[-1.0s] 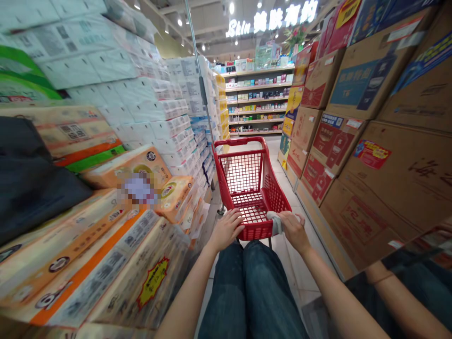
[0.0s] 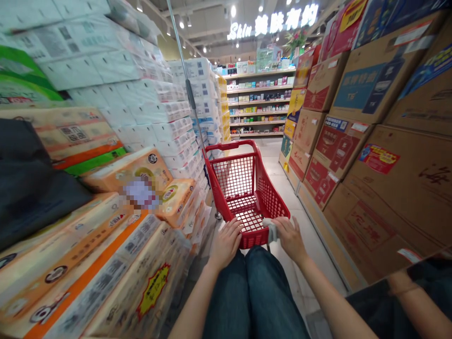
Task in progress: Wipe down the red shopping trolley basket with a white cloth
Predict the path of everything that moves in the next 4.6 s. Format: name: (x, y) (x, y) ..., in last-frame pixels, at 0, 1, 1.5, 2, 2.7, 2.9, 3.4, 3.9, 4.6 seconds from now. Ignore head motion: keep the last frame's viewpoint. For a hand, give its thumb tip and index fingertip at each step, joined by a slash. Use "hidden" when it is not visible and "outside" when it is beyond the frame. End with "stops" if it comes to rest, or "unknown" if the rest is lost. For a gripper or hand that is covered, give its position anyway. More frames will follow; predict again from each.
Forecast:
white cloth: (270, 229) (277, 224) (245, 238) (256, 231) (272, 224) (247, 235) (276, 222) (240, 239) (242, 237)
left hand: (241, 235)/(246, 226) (240, 236)/(246, 224) (234, 242)/(243, 224) (234, 244)/(243, 224) (233, 245)/(243, 225) (233, 244)/(242, 225) (233, 245)/(243, 225) (234, 244)/(241, 226) (238, 239)/(242, 226)
right hand: (278, 230)/(269, 221) (285, 226)/(277, 216) (254, 240)/(246, 227) (262, 235)/(257, 222) (278, 226)/(271, 218) (253, 237)/(248, 226) (283, 226)/(274, 218) (246, 242)/(240, 230) (250, 241)/(244, 229)

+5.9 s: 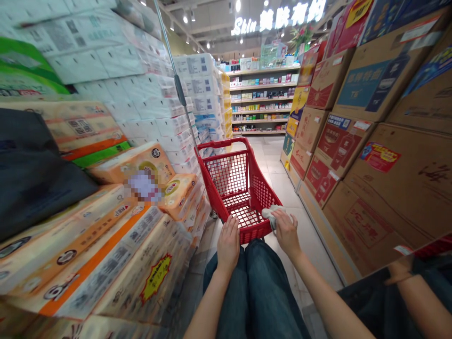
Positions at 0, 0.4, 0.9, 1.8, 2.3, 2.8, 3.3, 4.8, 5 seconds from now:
red shopping trolley: (239, 191) (239, 191) (238, 192) (238, 191) (237, 192) (235, 192) (234, 196) (231, 199) (231, 199)
white cloth: (270, 217) (242, 230) (258, 223) (245, 227) (271, 218) (233, 238) (260, 229) (262, 231) (243, 238)
left hand: (237, 230)/(241, 219) (236, 231)/(241, 220) (238, 232)/(242, 221) (238, 231)/(242, 225) (236, 231)/(241, 226) (227, 236)/(233, 230) (222, 238)/(229, 234) (220, 241)/(226, 239) (219, 242)/(226, 238)
right hand: (278, 221)/(270, 214) (252, 233)/(244, 223) (266, 227)/(259, 218) (254, 232)/(247, 223) (282, 221)/(271, 213) (241, 241)/(231, 231) (268, 234)/(259, 225) (272, 238)/(262, 227) (251, 243)/(244, 232)

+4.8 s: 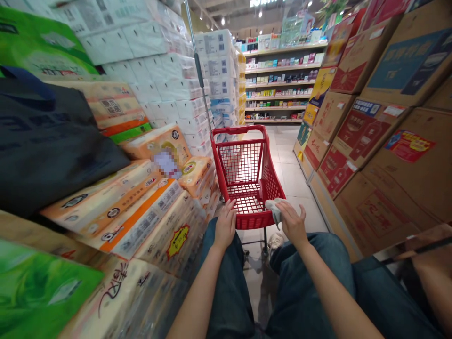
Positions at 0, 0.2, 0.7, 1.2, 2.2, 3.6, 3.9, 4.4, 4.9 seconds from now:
white cloth: (273, 209) (256, 214) (272, 212) (238, 214) (264, 214) (237, 215) (274, 210) (237, 214) (271, 210)
right hand: (283, 216)/(274, 206) (263, 218)/(257, 208) (280, 216)/(271, 206) (242, 223)/(236, 211) (273, 218)/(264, 208) (243, 223)/(236, 211) (282, 216)/(273, 206) (243, 223)/(236, 211) (278, 216)/(271, 206)

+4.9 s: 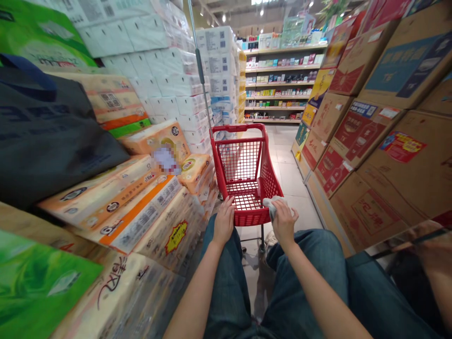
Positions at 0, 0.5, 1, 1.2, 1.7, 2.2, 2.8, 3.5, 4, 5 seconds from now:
white cloth: (270, 206) (251, 211) (243, 210) (238, 213) (259, 209) (264, 210) (238, 213) (236, 211) (273, 205) (255, 209)
right hand: (277, 212)/(270, 203) (260, 217)/(251, 206) (249, 217)/(244, 206) (245, 219)/(238, 207) (265, 215)/(260, 203) (273, 215)/(263, 204) (245, 218)/(239, 207) (243, 217)/(237, 206) (282, 212)/(274, 202) (260, 215)/(256, 204)

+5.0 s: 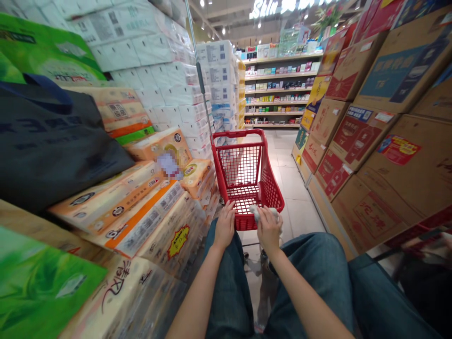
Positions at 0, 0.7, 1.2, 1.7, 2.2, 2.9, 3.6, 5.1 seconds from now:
white cloth: (255, 213) (273, 209) (238, 216) (262, 211) (259, 213) (238, 216) (235, 214) (240, 214)
right hand: (261, 219)/(256, 207) (282, 214)/(274, 205) (243, 221)/(238, 209) (268, 215)/(263, 207) (266, 218)/(258, 208) (247, 222)/(240, 210) (240, 222)/(235, 209) (248, 221)/(242, 209)

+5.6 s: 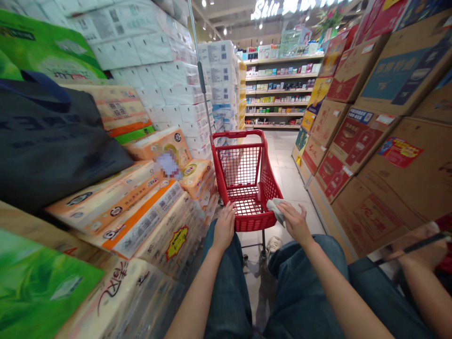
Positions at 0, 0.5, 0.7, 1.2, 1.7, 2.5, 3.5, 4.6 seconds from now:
red shopping trolley: (246, 181) (246, 180) (245, 181) (246, 180) (246, 181) (255, 175) (265, 181) (268, 180)
white cloth: (275, 209) (236, 218) (265, 213) (236, 217) (274, 209) (263, 205) (270, 196) (277, 186)
left hand: (234, 217)/(240, 209) (233, 217)/(239, 208) (234, 217)/(239, 209) (233, 217)/(239, 207) (235, 217)/(240, 209) (230, 195)/(230, 185) (239, 218)/(238, 205) (234, 213)/(235, 203)
right hand: (286, 217)/(275, 208) (243, 224)/(237, 212) (272, 220)/(264, 209) (243, 223)/(238, 211) (284, 215)/(274, 208) (270, 210)/(263, 200) (277, 197)/(267, 192) (284, 191)/(277, 182)

